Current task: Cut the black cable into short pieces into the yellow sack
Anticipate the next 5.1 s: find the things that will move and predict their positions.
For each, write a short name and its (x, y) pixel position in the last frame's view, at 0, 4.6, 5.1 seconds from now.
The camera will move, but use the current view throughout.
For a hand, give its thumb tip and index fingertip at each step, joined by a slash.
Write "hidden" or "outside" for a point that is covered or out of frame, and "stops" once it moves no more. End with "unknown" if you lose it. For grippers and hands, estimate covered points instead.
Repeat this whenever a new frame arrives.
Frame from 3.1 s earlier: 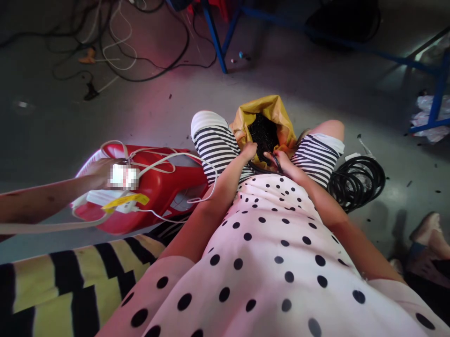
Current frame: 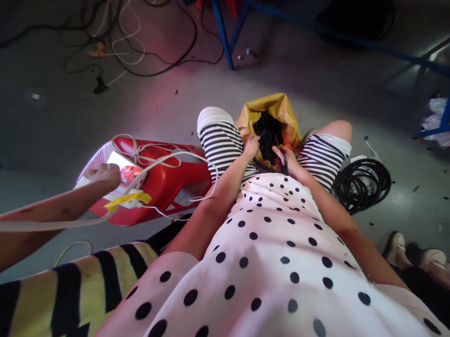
long black cable: (257, 163) (274, 170) (276, 167)
right hand: (269, 145)/(278, 153) (274, 158)/(281, 157) (275, 155)/(284, 152)

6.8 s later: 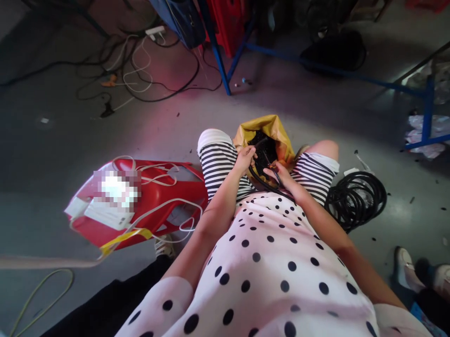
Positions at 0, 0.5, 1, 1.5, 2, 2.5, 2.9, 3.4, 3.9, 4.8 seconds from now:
long black cable: (253, 172) (252, 174) (253, 175) (255, 177) (256, 177) (255, 179) (254, 182) (253, 183) (251, 179) hidden
left hand: (255, 148)/(257, 148) (257, 148)/(256, 149) (259, 153)/(262, 151) (263, 155)/(266, 155) (263, 155)/(265, 154) (263, 159)/(266, 158) (261, 162)/(262, 162) (260, 163)/(261, 163) (258, 157)/(260, 158) unknown

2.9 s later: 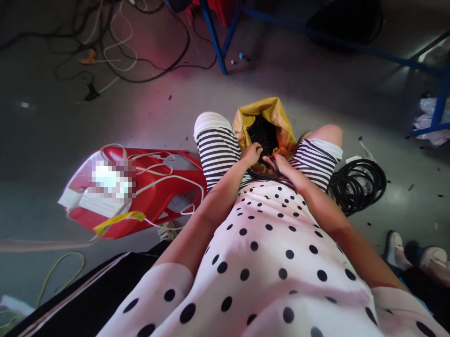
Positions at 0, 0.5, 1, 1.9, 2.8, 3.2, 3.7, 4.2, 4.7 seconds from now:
right hand: (258, 160)/(269, 162) (256, 162)/(268, 162) (260, 153)/(270, 160) (260, 156)/(270, 159) (260, 156)/(270, 160) (259, 158)/(270, 160) (259, 158)/(271, 160) (260, 156)/(272, 159) (262, 152)/(273, 156)

